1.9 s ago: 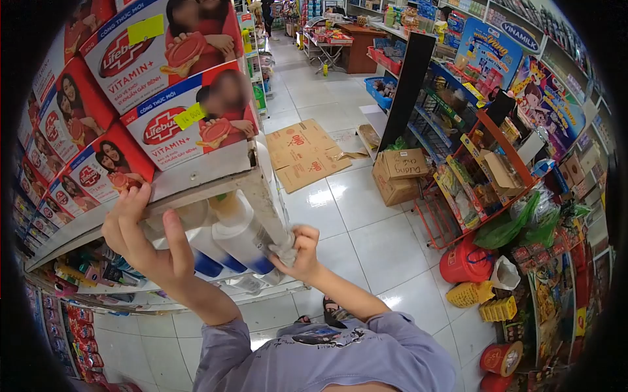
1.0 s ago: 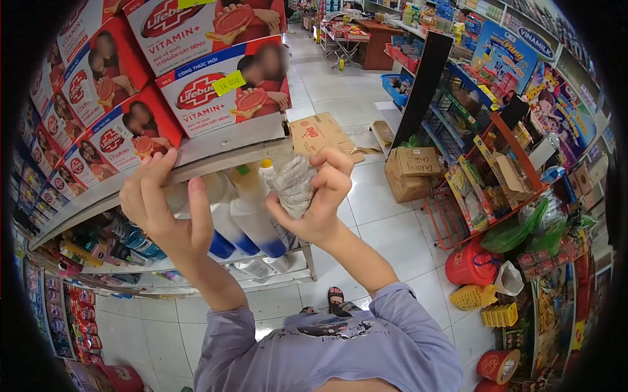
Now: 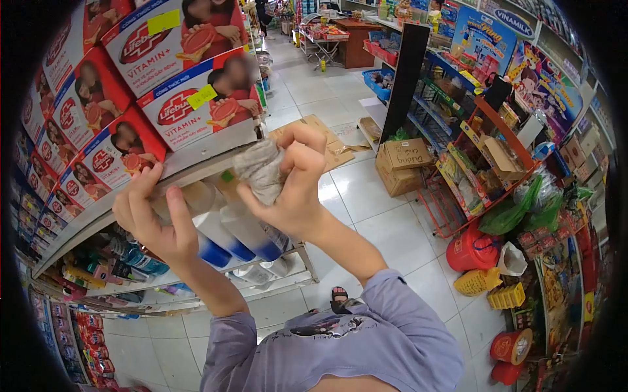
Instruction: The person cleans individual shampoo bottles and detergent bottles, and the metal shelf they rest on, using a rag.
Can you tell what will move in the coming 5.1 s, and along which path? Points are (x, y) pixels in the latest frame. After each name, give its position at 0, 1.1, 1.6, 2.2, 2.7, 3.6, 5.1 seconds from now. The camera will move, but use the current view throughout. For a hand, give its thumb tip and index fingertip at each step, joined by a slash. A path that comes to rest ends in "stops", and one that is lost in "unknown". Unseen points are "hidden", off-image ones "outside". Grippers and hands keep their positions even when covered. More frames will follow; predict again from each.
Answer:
grey cleaning rag: (261, 171) (279, 207) (277, 197) (281, 196) (286, 213) (291, 210) (269, 158)
left hand: (175, 190)/(157, 165) (175, 189)/(157, 165) (177, 192)/(156, 165) (178, 189)/(157, 164) (178, 188)/(157, 165) (181, 202)/(155, 181) (178, 187)/(154, 172)
right hand: (247, 185)/(284, 166) (263, 214)/(294, 205) (259, 207)/(293, 195) (259, 211)/(296, 187) (269, 223)/(298, 203) (273, 219)/(297, 190) (247, 181)/(265, 146)

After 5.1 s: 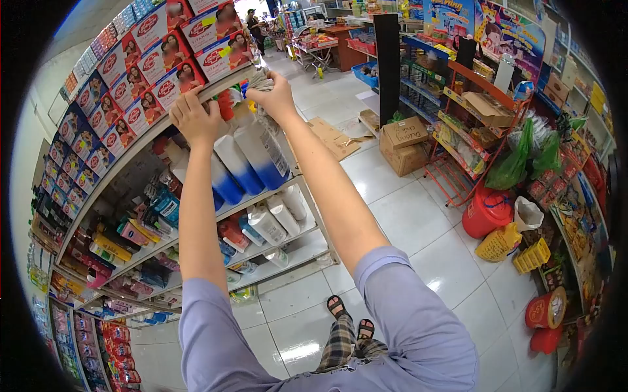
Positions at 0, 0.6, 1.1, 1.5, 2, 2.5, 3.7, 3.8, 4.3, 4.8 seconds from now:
grey cleaning rag: (260, 83) (261, 85) (261, 88) (261, 88) (261, 87) (261, 87) (264, 89) (264, 90) (267, 96) (269, 105)
right hand: (248, 93)/(258, 80) (249, 94)/(260, 82) (251, 91)/(260, 82) (249, 93)/(259, 84) (250, 94)/(259, 84) (250, 93)/(257, 83) (251, 95)/(259, 88) (251, 96)/(260, 88) (254, 101)/(261, 91) (258, 111)/(266, 95)

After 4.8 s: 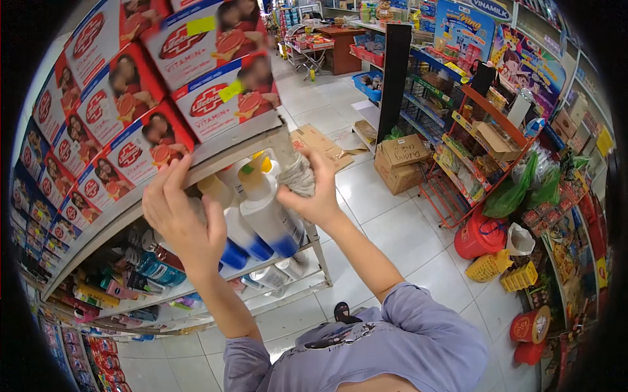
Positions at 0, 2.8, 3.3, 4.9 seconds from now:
grey cleaning rag: (297, 177) (286, 152) (308, 228) (429, 287)
left hand: (200, 199)/(186, 156) (221, 179)/(188, 155) (207, 175)/(174, 161) (182, 185)/(163, 166)
right hand: (281, 185)/(291, 159) (271, 169)/(292, 128) (295, 237)/(305, 211) (424, 281)/(425, 283)

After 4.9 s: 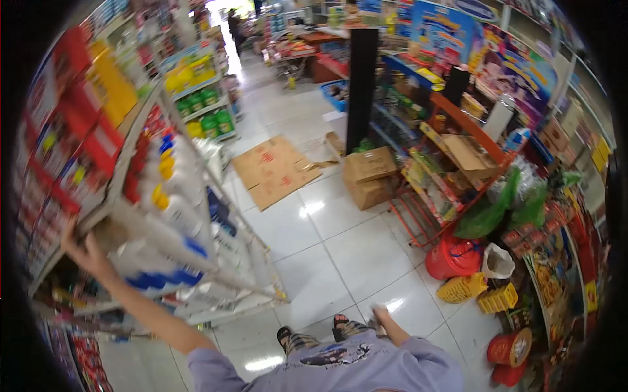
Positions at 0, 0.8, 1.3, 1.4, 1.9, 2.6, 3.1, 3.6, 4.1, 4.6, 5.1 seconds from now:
grey cleaning rag: (377, 318) (220, 245) (203, 281) (181, 282) (93, 209) (173, 251) (120, 211) (126, 210) (154, 226) (180, 249) (195, 258)
right hand: (371, 311)/(373, 313) (216, 244)/(219, 244) (204, 280)/(204, 278) (188, 286)/(189, 285) (103, 228)/(94, 218) (171, 256)/(173, 241) (117, 225)/(119, 186) (122, 228)/(123, 191) (152, 249)/(146, 206) (176, 264)/(176, 237) (188, 270)/(193, 249)

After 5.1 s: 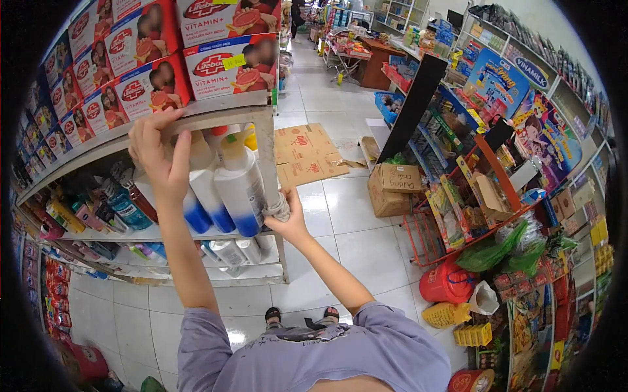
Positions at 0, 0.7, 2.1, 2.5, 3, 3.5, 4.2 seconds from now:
grey cleaning rag: (278, 208) (278, 220) (268, 179) (270, 203) (273, 223) stops
right hand: (266, 218)/(278, 198) (269, 223)/(283, 209) (255, 183)/(278, 168) (259, 206)/(279, 196) (263, 226)/(281, 216) stops

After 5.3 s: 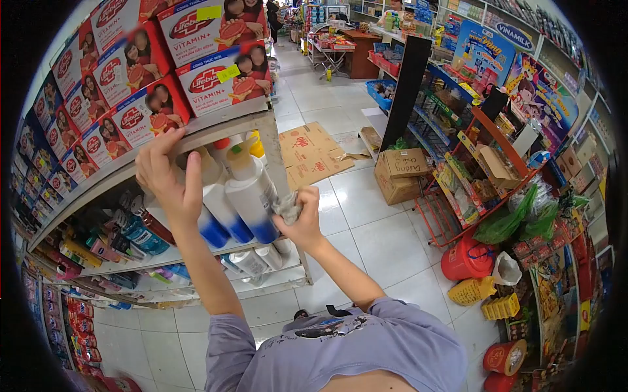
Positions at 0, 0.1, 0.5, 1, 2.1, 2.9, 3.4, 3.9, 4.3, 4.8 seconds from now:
grey cleaning rag: (286, 206) (280, 189) (269, 137) (278, 187) (282, 127) (285, 167) (293, 207) (297, 229) (282, 168) (277, 167)
right hand: (277, 214)/(296, 197) (270, 196)/(292, 177) (253, 146)/(281, 122) (268, 195)/(291, 179) (268, 141)/(287, 101) (275, 185)/(285, 155) (286, 221)/(289, 196) (290, 241)/(300, 220) (266, 179)/(290, 152) (265, 175)/(287, 153)

